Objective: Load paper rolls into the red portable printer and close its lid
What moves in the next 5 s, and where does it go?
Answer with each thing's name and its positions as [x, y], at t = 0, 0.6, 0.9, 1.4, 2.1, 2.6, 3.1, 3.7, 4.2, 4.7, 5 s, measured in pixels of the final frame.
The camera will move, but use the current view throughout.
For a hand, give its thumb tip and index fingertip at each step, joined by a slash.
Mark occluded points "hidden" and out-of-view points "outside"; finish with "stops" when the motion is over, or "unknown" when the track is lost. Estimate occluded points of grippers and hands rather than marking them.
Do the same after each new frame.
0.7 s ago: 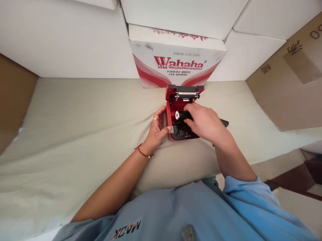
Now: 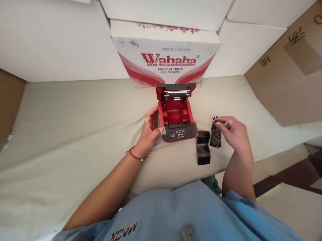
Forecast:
black paper roll with white end: [219, 121] [223, 122] [225, 146] [174, 115] [173, 114] [173, 114] [173, 114] [173, 114] [173, 114] [173, 114] [175, 117]
left hand: [163, 129]/[158, 109] [164, 129]/[158, 108] [164, 129]/[158, 109] [164, 129]/[158, 109] [163, 128]/[156, 110] [175, 141]/[183, 135] [174, 141]/[182, 136] [158, 131]/[166, 120] [162, 129]/[158, 112] [164, 130]/[150, 105] [165, 130]/[157, 107]
right hand: [214, 124]/[212, 121] [223, 126]/[224, 121] [228, 149]/[217, 137] [180, 114]/[177, 113] [184, 140]/[176, 131] [197, 118]/[189, 109] [196, 101]/[184, 104] [186, 136]/[182, 117] [185, 142]/[177, 134] [186, 150]/[176, 145] [182, 116]/[179, 117]

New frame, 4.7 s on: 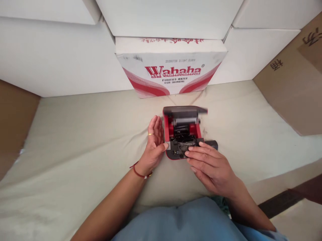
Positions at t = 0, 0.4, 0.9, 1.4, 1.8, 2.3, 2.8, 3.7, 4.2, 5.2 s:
black paper roll with white end: [211, 145] [211, 145] [211, 145] [211, 145] [211, 148] [213, 151] [179, 123] [178, 126] [181, 128] [181, 128]
black paper roll with white end: [182, 132] [181, 129] [193, 132] [228, 135] stops
left hand: [170, 144]/[155, 116] [170, 144]/[162, 118] [170, 144]/[165, 119] stops
right hand: [193, 167]/[183, 163] [189, 127]/[185, 129] [193, 138]/[189, 130] [221, 135]/[217, 130] [208, 147]/[202, 142] [217, 155]/[209, 144] [182, 126]/[179, 122] [181, 125]/[175, 125] [190, 150]/[181, 143] [202, 134]/[194, 130]

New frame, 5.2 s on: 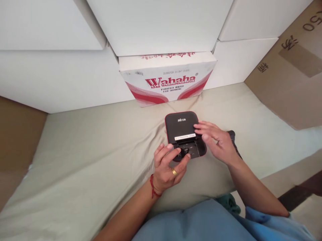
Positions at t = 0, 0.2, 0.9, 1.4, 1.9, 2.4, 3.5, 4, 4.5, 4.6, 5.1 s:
black paper roll with white end: [181, 131] [181, 131] [181, 131] [181, 131] [180, 131] [201, 144] [204, 160] stops
black paper roll with white end: [231, 136] [231, 136] [231, 136] [231, 136] [231, 136] hidden [229, 135] [236, 159] [182, 129] [182, 130] [182, 133]
left hand: [181, 160]/[190, 157] [177, 160]/[177, 147] [170, 146]/[160, 130] [173, 147]/[159, 123] [173, 147]/[166, 125] [173, 147]/[166, 125] [173, 147]/[166, 125] [172, 146]/[166, 126] [160, 141]/[164, 141] [164, 149]/[166, 142] [178, 159]/[184, 154]
right hand: [201, 135]/[194, 132] [196, 142]/[193, 134] [190, 156]/[185, 150] [195, 165]/[186, 159] [186, 129]/[181, 130] [199, 150]/[201, 141] [233, 137]/[228, 131] [245, 168]/[229, 159] [190, 130]/[182, 126] [189, 129]/[181, 125] [200, 107]/[199, 91]

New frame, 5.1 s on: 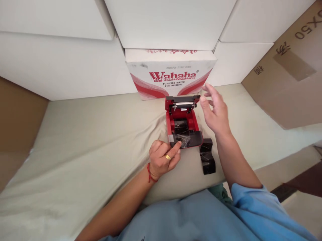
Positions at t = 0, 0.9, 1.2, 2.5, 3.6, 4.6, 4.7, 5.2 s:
black paper roll with white end: [206, 145] [206, 145] [206, 145] [206, 145] [207, 143] [181, 122] stops
black paper roll with white end: [181, 125] hidden hidden [182, 126] [222, 133] stops
left hand: [176, 148]/[182, 143] [175, 149]/[177, 136] [170, 141]/[172, 125] [163, 128]/[164, 122] [167, 130]/[164, 126] [167, 131]/[165, 126] [167, 131]/[165, 126] [181, 157]/[184, 144]
right hand: [199, 100]/[199, 87] [188, 141]/[187, 125] [189, 139]/[187, 126] [189, 120]/[182, 121] [209, 139]/[203, 135] [186, 122]/[180, 120] [185, 121]/[180, 120] [204, 105]/[203, 96]

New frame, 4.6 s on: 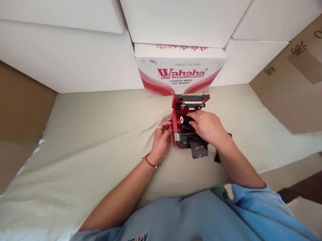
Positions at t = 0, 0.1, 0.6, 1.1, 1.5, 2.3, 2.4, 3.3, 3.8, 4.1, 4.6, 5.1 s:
black paper roll with white end: [187, 121] [187, 121] [187, 123] [187, 123] [187, 123] [187, 123] [187, 123] [188, 126] [187, 127] [185, 129] [222, 129] [217, 145]
left hand: [172, 129]/[170, 124] [172, 129]/[170, 124] [186, 156]/[190, 143] [185, 150]/[188, 146] [176, 141]/[176, 126] [178, 136]/[165, 115] [178, 137]/[166, 116] [158, 131]/[145, 150] [124, 167]/[120, 174] [111, 187]/[118, 171] [109, 187]/[115, 172] [108, 187]/[115, 173]
right hand: [191, 122]/[185, 119] [190, 120]/[185, 119] [213, 105]/[211, 96] [209, 125]/[198, 123] [201, 132]/[194, 128] [203, 154]/[198, 149] [204, 153]/[199, 149] [194, 120]/[189, 121] [194, 123]/[189, 128] [189, 122]/[187, 128] [222, 136]/[208, 130] unknown

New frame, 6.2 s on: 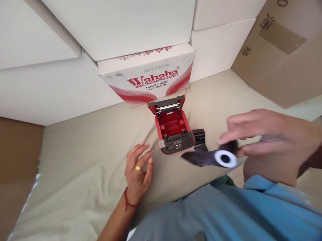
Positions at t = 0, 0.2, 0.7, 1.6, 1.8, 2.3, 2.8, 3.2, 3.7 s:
black paper roll with white end: [227, 154] [178, 135] [170, 122] [168, 125] [168, 125] [171, 125] hidden hidden hidden
left hand: [149, 158]/[154, 153] [158, 156]/[163, 149] [170, 152]/[174, 141] [174, 152]/[178, 143] [175, 151]/[179, 144] [175, 153]/[182, 147] [173, 153]/[182, 147] [153, 140]/[155, 126] [163, 138]/[154, 121]
right hand: [231, 149]/[213, 145] [183, 136]/[174, 132] [174, 124]/[174, 126] [173, 120]/[173, 124] [171, 124]/[172, 126] [179, 103]/[173, 95] [182, 138]/[178, 131] [186, 136]/[177, 131] [188, 146]/[177, 147]

